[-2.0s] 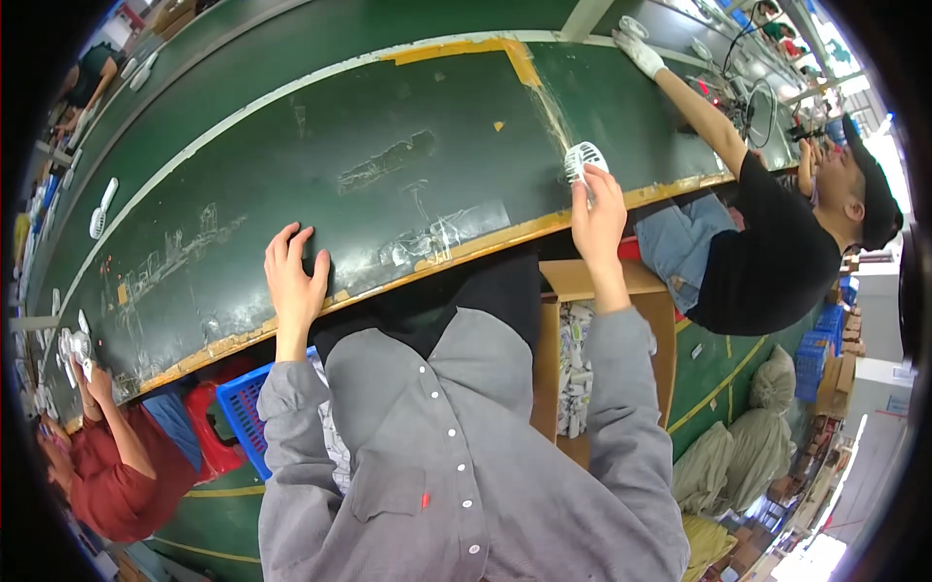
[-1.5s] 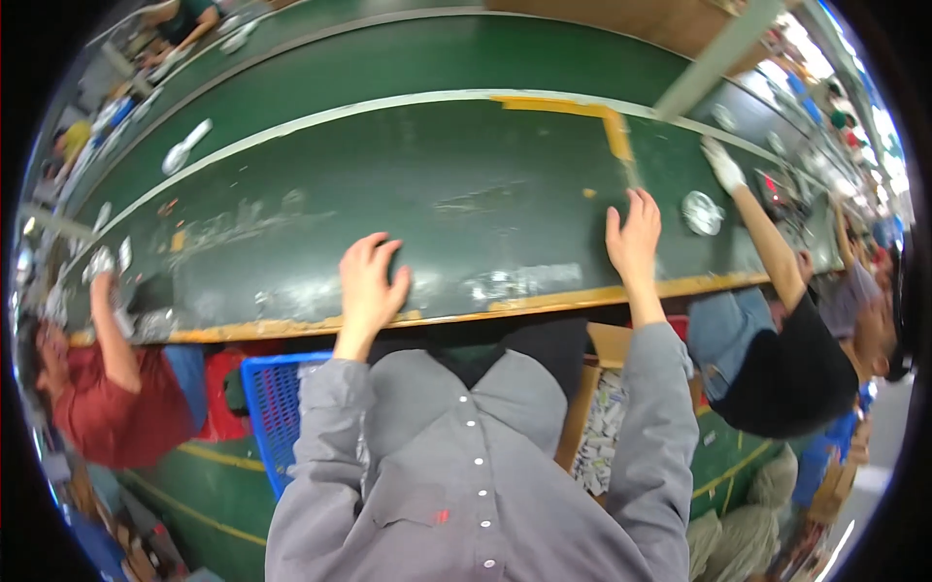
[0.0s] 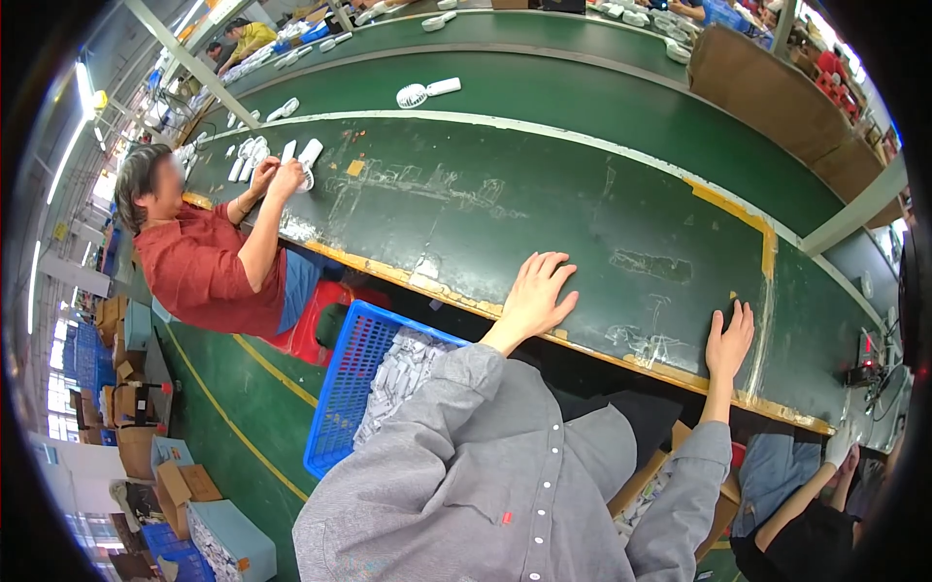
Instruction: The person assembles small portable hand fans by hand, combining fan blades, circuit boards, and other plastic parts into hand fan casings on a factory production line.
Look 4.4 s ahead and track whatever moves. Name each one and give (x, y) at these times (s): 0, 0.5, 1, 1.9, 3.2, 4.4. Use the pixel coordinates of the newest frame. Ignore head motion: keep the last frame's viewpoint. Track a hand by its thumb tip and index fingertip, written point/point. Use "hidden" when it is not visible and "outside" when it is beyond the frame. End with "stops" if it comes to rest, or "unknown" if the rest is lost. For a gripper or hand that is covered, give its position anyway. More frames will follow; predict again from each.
white fan head with circuit board: hidden hidden hidden hidden (447, 202) (629, 310)
white fan handle casing: hidden hidden hidden hidden (457, 172) (605, 386)
left hand: (575, 294)/(573, 268) (574, 293)/(573, 268) (575, 294)/(573, 268) (574, 291)/(572, 267) (467, 214)/(470, 201) (617, 340)/(636, 333)

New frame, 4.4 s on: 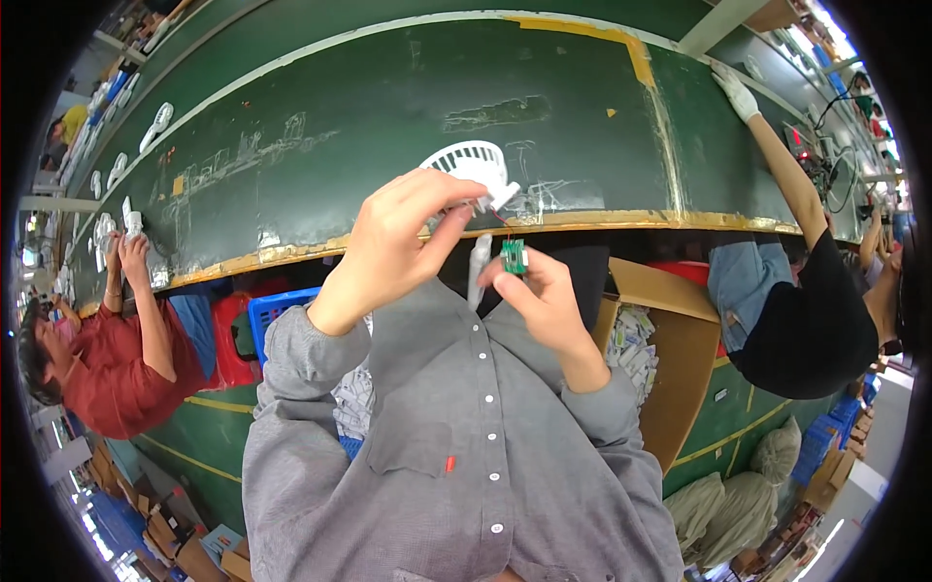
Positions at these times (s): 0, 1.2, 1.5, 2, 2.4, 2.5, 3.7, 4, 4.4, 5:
white fan head with circuit board: (466, 172) (467, 277) (380, 162) (437, 220) (396, 236) (431, 225) (695, 207) (721, 165) (733, 140) (733, 140)
white fan handle casing: (479, 269) (614, 385) (646, 353) hidden hidden hidden hidden hidden hidden hidden
left hand: (463, 213)/(479, 194) (436, 240)/(437, 228) (382, 212)/(381, 195) (370, 218)/(359, 196) (346, 196)/(335, 176) (361, 187)/(352, 163) (477, 184)/(460, 128) (477, 96)/(457, 50) (481, 269)/(524, 217) (292, 137)/(260, 116)
right hand: (501, 282)/(493, 272) (650, 356)/(643, 379) (634, 352)/(648, 345) (442, 246)/(440, 194) (524, 140)/(541, 99) (468, 228)/(461, 147) (678, 209)/(657, 198) (723, 184)/(715, 185) (650, 182)/(663, 168) (591, 176)/(605, 161)

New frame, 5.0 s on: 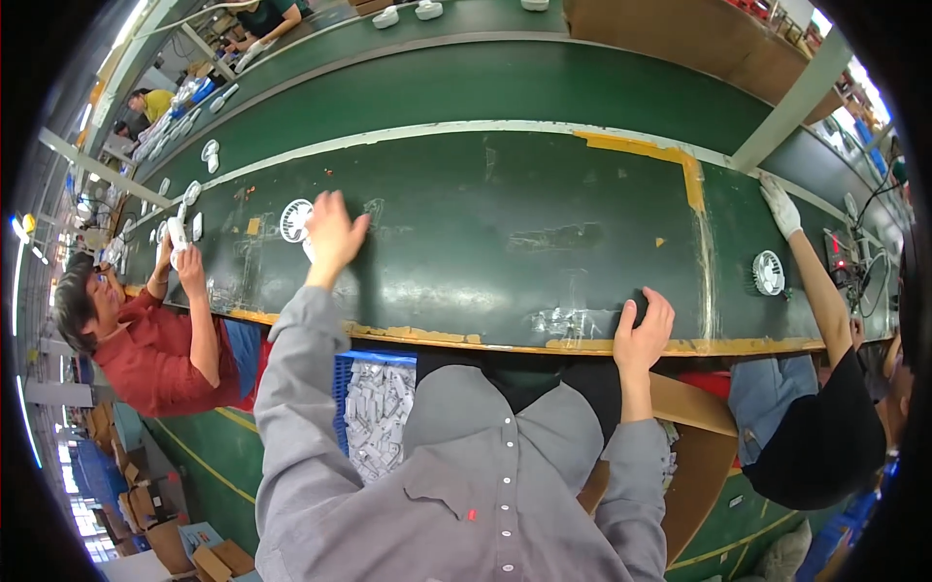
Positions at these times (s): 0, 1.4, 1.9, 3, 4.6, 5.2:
white fan head with circuit board: (297, 221) (553, 328) (517, 379) (561, 387) (526, 354) (575, 405)
white fan handle casing: (310, 250) (585, 338) (548, 417) (605, 434) (663, 485) hidden
left hand: (371, 216)/(344, 188) (565, 321)/(576, 309) (546, 343)/(552, 341) (574, 418)/(589, 409) (515, 346)/(517, 332) (507, 320)/(516, 290)
right hand: (634, 305)/(649, 291) (570, 346)/(589, 319) (549, 416)/(536, 394) (637, 421)/(614, 404) (653, 488)/(651, 492) (584, 381)/(557, 367)

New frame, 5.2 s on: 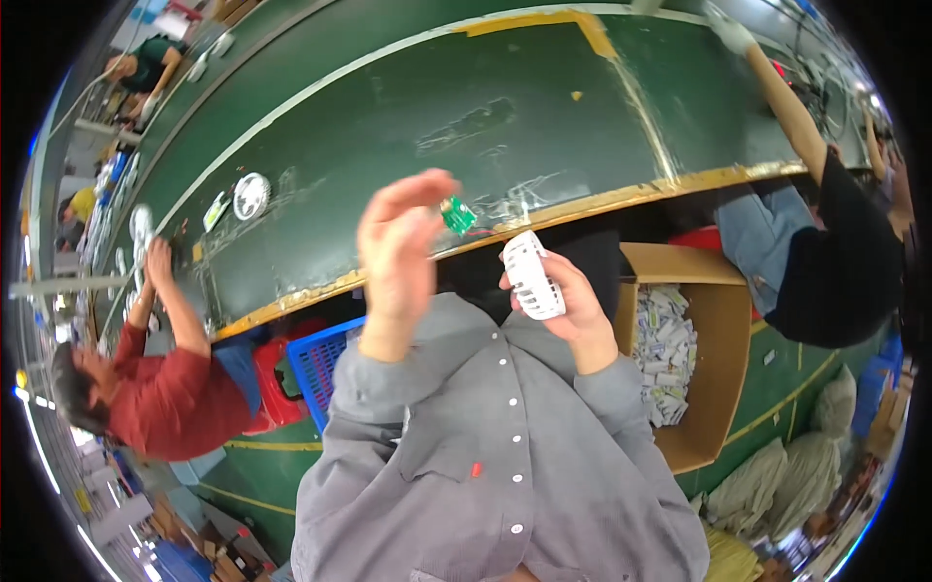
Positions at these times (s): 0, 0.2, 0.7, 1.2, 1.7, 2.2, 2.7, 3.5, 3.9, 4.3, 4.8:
white fan head with circuit board: (532, 275) (616, 266) (679, 279) (663, 291) (680, 120) (708, 80) stops
white fan head with circuit board: (250, 196) (250, 196) (301, 177) (410, 187) (391, 149) (443, 157) (578, 269) (466, 279) (357, 268) (517, 279) (629, 276)
white fan handle casing with green battery: (216, 211) (216, 211) (216, 211) (341, 154) (470, 170) (523, 306) (510, 341) (401, 380) hidden hidden hidden
left hand: (418, 210)/(417, 178) (317, 183)/(286, 165) (321, 198)/(302, 183) (402, 220)/(397, 217) (379, 194)/(382, 178) (377, 164)/(408, 152) (531, 309)/(562, 289) (516, 317)/(517, 313) (392, 253)/(394, 239) (435, 227)/(446, 203) (323, 201)/(292, 183)
right hand: (545, 255)/(510, 251) (601, 254)/(557, 251) (659, 274)/(632, 296) (660, 268)/(636, 304) (689, 135)/(683, 149) (568, 252)/(530, 296) (563, 307)/(545, 323) (556, 336)/(558, 361) (665, 343)/(666, 353) (544, 292)/(562, 252) (629, 270)/(577, 282)

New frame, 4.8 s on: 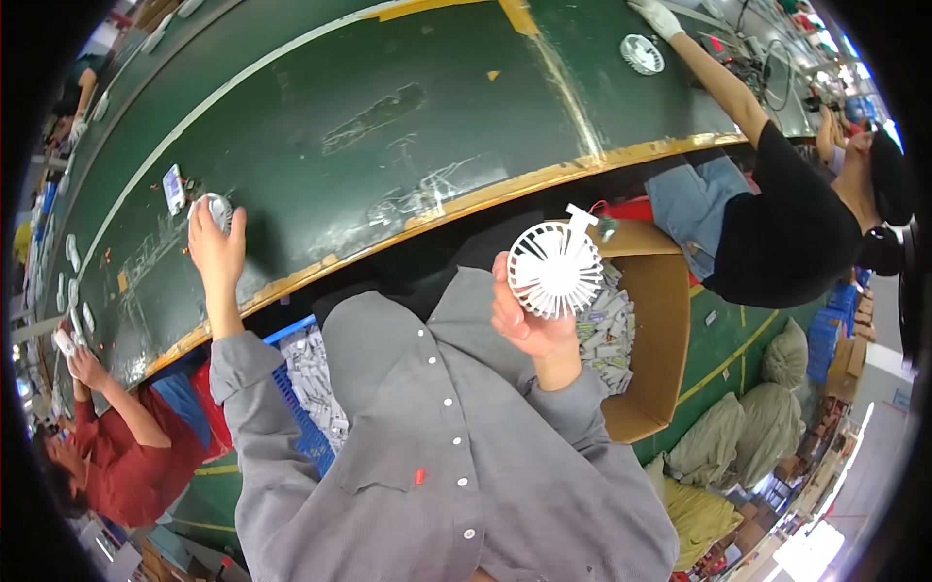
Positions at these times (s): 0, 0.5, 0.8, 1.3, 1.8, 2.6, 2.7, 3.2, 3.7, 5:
white fan head with circuit board: (555, 269) (572, 266) (578, 231) (597, 122) (609, 75) stops
white fan head with circuit board: (213, 215) (330, 211) (316, 214) (275, 259) (379, 194) (427, 282) (434, 290) (461, 322) (281, 297) (531, 189)
white fan handle casing with purple battery: (173, 189) (297, 168) (328, 168) (362, 236) (404, 276) (443, 356) (453, 355) (495, 378) hidden hidden
left hand: (237, 211)/(206, 194) (347, 236)/(339, 230) (302, 238)/(306, 232) (249, 303)/(259, 289) (310, 215)/(342, 207) (460, 322)/(472, 302) (460, 320)/(469, 303) (503, 355)/(509, 338) (295, 275)/(292, 258) (234, 188)/(207, 173)
right hand: (555, 258)/(500, 274) (577, 259)/(517, 284) (567, 230)/(530, 239) (610, 138)/(604, 145) (434, 258)/(419, 243) (467, 314)/(468, 338) (471, 312)/(470, 335) (518, 350)/(514, 367) (602, 342)/(612, 332) (570, 198)/(575, 186)

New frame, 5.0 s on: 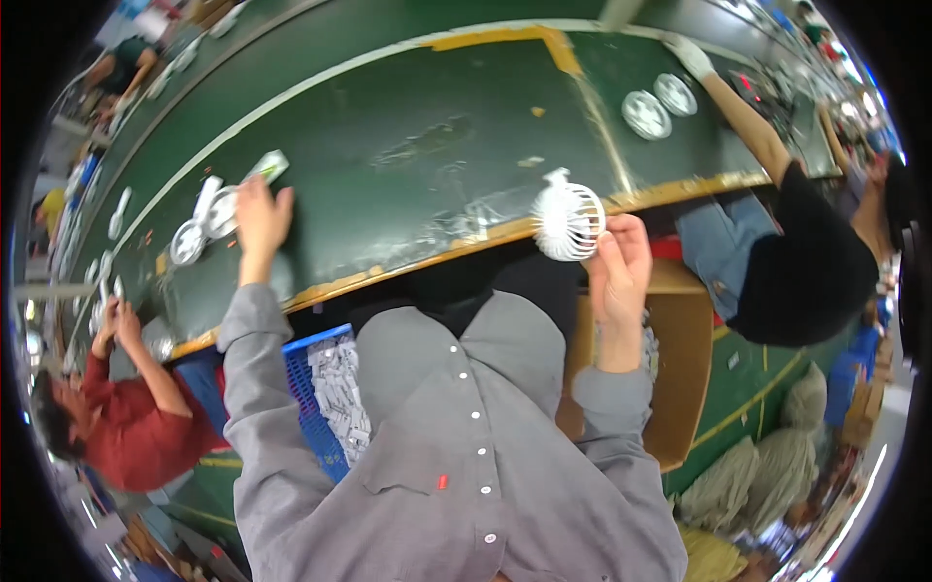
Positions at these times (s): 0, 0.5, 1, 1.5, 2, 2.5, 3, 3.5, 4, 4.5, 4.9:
white fan head with circuit board: (568, 220) (613, 136) (613, 136) (613, 136) (613, 136) (613, 136) (613, 136) (613, 136) hidden hidden hidden
white fan head with circuit board: (224, 212) (314, 250) (335, 245) (349, 293) (361, 309) (382, 326) (456, 313) (537, 232) (594, 162) (592, 141) (592, 141)
white fan handle casing with green battery: (266, 170) (430, 245) (426, 267) (465, 345) (508, 381) (575, 389) hidden hidden hidden hidden hidden
white hand fan with handle: (194, 230) (194, 230) (194, 230) (194, 230) (194, 230) (194, 230) (194, 230) (194, 230) (228, 202) (407, 243) (473, 293)
left hand: (284, 193)/(259, 174) (401, 232)/(411, 221) (413, 273)/(421, 256) (447, 328)/(465, 306) (468, 341)/(483, 322) (368, 289)/(376, 271) (382, 246)/(393, 225) (243, 201)/(217, 186) (255, 220)/(248, 211) (384, 245)/(398, 236) (455, 303)/(458, 288)
right hand: (602, 231)/(607, 220) (538, 183)/(545, 155) (432, 261)/(434, 252) (471, 318)/(467, 308) (487, 335)/(491, 351) (591, 355)/(593, 372) (562, 300)/(536, 283) (585, 238)/(563, 216) (581, 178)/(592, 180) (477, 241)/(468, 184) (506, 304)/(497, 291)

